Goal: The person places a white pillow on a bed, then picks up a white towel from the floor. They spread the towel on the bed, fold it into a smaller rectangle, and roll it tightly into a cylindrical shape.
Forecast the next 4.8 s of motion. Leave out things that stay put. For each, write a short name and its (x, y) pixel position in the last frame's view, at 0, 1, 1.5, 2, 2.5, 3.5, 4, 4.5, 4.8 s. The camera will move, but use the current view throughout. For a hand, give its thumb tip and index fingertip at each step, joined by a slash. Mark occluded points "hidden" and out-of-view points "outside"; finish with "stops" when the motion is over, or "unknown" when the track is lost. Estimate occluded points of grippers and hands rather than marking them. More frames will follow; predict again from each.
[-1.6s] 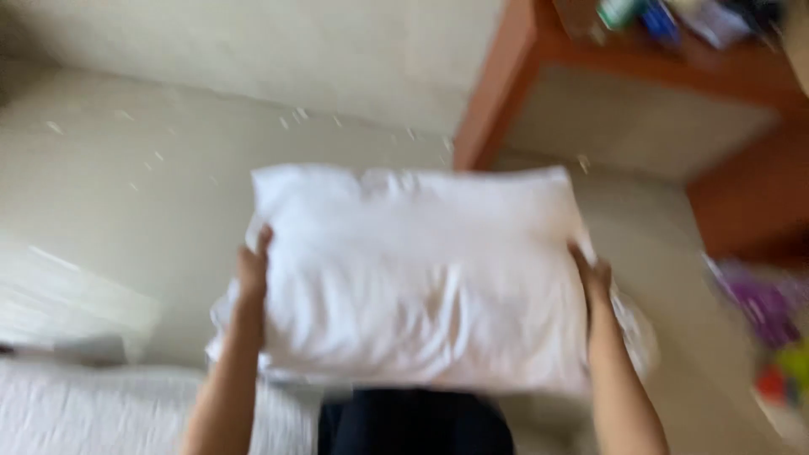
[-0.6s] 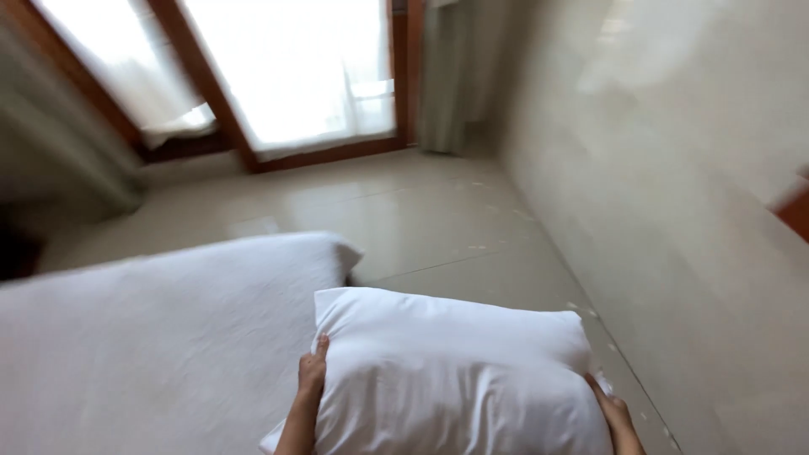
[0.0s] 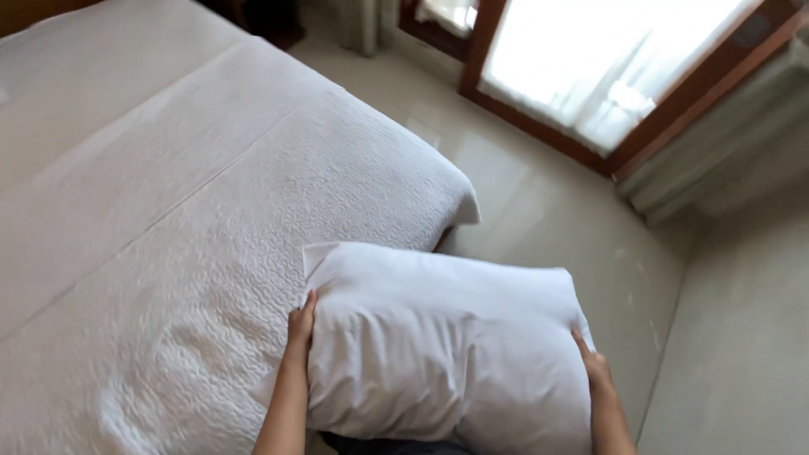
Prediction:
white pillow: (445, 348) (372, 21) outside outside outside outside outside outside outside
left hand: (315, 289)/(317, 306) (265, 176)/(275, 199) (276, 52)/(279, 80) (282, 58)/(289, 91) (217, 10)/(230, 42) (185, 45)/(188, 56) (172, 6)/(194, 14) (108, 42)/(113, 50) (131, 66)/(135, 84)
right hand: (573, 332)/(578, 357) (482, 115)/(476, 130) (470, 26)/(466, 35) outside/(417, 4) outside outside outside outside/(152, 1) (158, 29)/(162, 34)

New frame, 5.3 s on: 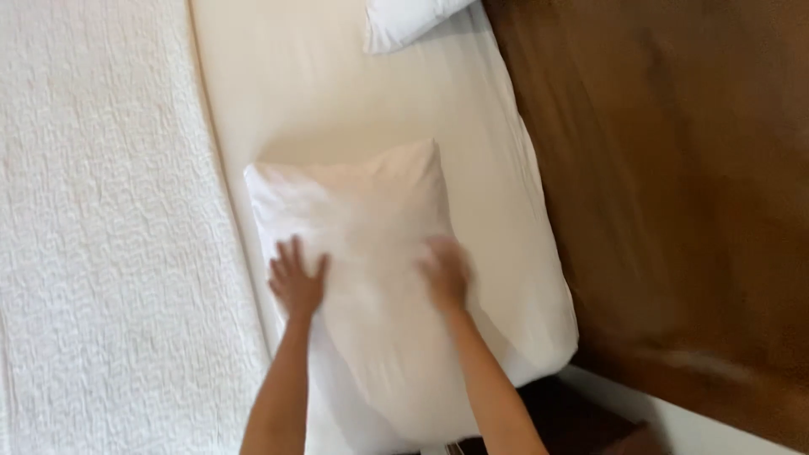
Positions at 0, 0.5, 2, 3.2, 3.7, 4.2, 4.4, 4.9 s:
white pillow: (369, 297) (360, 288) (478, 90) outside outside hidden hidden hidden
left hand: (324, 259)/(291, 243) (297, 302)/(296, 298) (448, 242)/(441, 230) outside outside outside outside outside
right hand: (423, 272)/(429, 256) (448, 280)/(451, 277) (565, 78)/(595, 43) (324, 369)/(307, 333) outside outside outside outside

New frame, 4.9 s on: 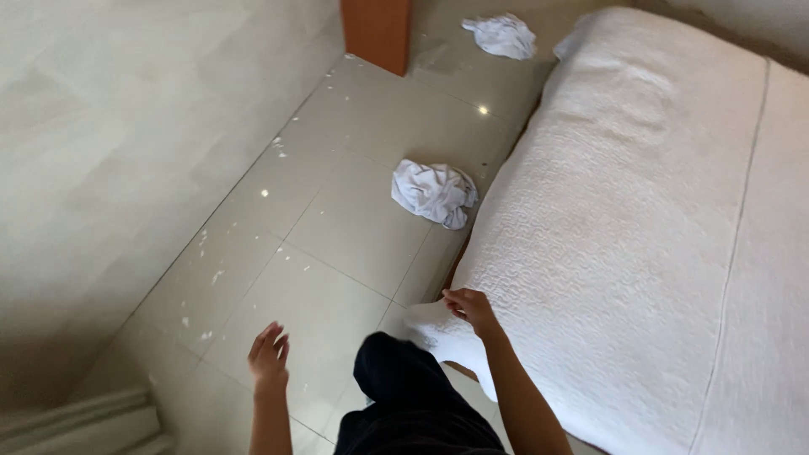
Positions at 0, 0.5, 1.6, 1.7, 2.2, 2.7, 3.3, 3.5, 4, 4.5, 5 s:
white towel: (434, 192) (434, 192) (434, 192) (434, 192) (434, 192) (423, 194) (436, 177) (452, 146) (473, 123) (519, 102) (522, 108)
left hand: (272, 333)/(274, 328) (355, 197)/(359, 202) (398, 86)/(398, 92) (405, 86)/(405, 91) (411, 115)/(407, 119) (421, 140)/(416, 143) (415, 134)/(424, 133) (431, 123)/(444, 116) (479, 104)/(484, 111) (551, 50)/(556, 70) (533, 83)/(539, 103)
right hand: (447, 293)/(448, 302) (473, 211)/(471, 217) (429, 180)/(427, 184) (428, 181)/(426, 184) (437, 180)/(436, 183) (420, 200)/(428, 201) (420, 148)/(421, 152) (437, 118)/(439, 121) (495, 98)/(517, 99) (499, 113)/(507, 125) (558, 68)/(557, 82)

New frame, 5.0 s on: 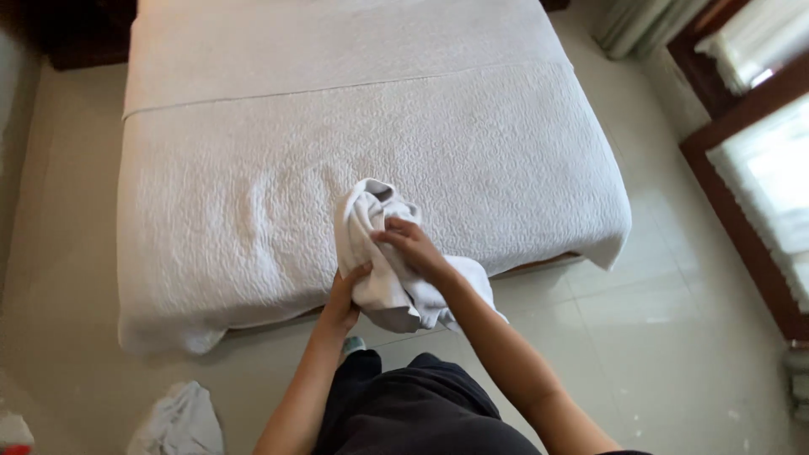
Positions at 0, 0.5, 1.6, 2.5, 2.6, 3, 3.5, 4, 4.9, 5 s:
white towel: (398, 263) (369, 243) (436, 182) (429, 149) (429, 151) (427, 148) (428, 170) (428, 170) (421, 187) (411, 192)
left hand: (367, 270)/(361, 252) (337, 251)/(349, 244) (344, 252)/(338, 238) (330, 171)/(343, 172) (338, 161)/(353, 159) (325, 139)/(334, 133) (339, 255)/(348, 256) (347, 240)/(358, 241) (385, 249)/(387, 252) (363, 254)/(368, 255)
right hand: (376, 237)/(373, 233) (396, 300)/(422, 243) (507, 191)/(506, 175) (437, 143)/(446, 132) (421, 190)/(423, 181) (451, 174)/(455, 147) (427, 205)/(432, 197) (421, 311)/(422, 316) (393, 247)/(391, 251) (414, 212)/(413, 218)

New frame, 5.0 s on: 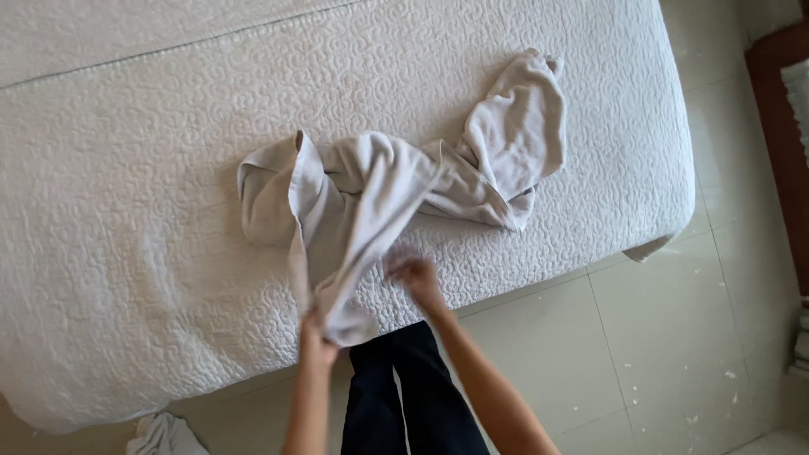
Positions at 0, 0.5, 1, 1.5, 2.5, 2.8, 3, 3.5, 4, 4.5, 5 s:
white towel: (386, 196) (352, 231) (311, 235) (285, 261) (281, 231) (300, 231) (309, 233) (317, 225) (338, 226) (316, 174) (307, 182)
left hand: (322, 306)/(330, 296) (187, 323)/(153, 328) (364, 220)/(364, 202) (348, 213)/(345, 202) (323, 290)/(320, 299) (336, 315)/(331, 307) (340, 293)/(312, 287) (308, 194)/(250, 183) (301, 201)/(280, 192) (294, 140)/(252, 121) (332, 280)/(313, 288)
right hand: (387, 266)/(387, 274) (421, 263)/(415, 257) (436, 249)/(461, 242) (399, 279)/(403, 274) (433, 203)/(444, 200) (482, 230)/(502, 205) (396, 229)/(399, 177) (439, 138)/(438, 130) (449, 167)/(469, 155) (462, 123)/(482, 96) (491, 224)/(495, 227)

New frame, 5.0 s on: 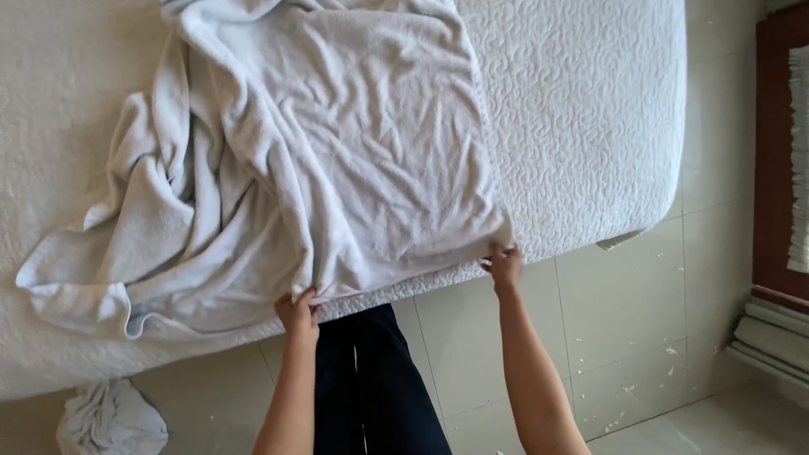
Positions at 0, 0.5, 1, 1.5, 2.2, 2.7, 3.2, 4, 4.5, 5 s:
white towel: (291, 171) (306, 191) (271, 187) (265, 162) (235, 149) (251, 157) (212, 197) (187, 187) (207, 183) (151, 204)
left hand: (312, 289)/(291, 295) (336, 314)/(324, 315) (152, 251)/(121, 244) (127, 166)/(105, 165) (68, 237)/(5, 258) (97, 275)/(102, 263) outside (23, 300)/(45, 292) (62, 218)/(97, 217) outside
right hand: (495, 241)/(498, 244) (465, 267)/(486, 258) (272, 310)/(267, 299) (210, 308)/(232, 314) (174, 307)/(192, 300) (145, 337)/(148, 324) (109, 395)/(86, 369) (88, 356)/(104, 335) (97, 404)/(113, 374) outside

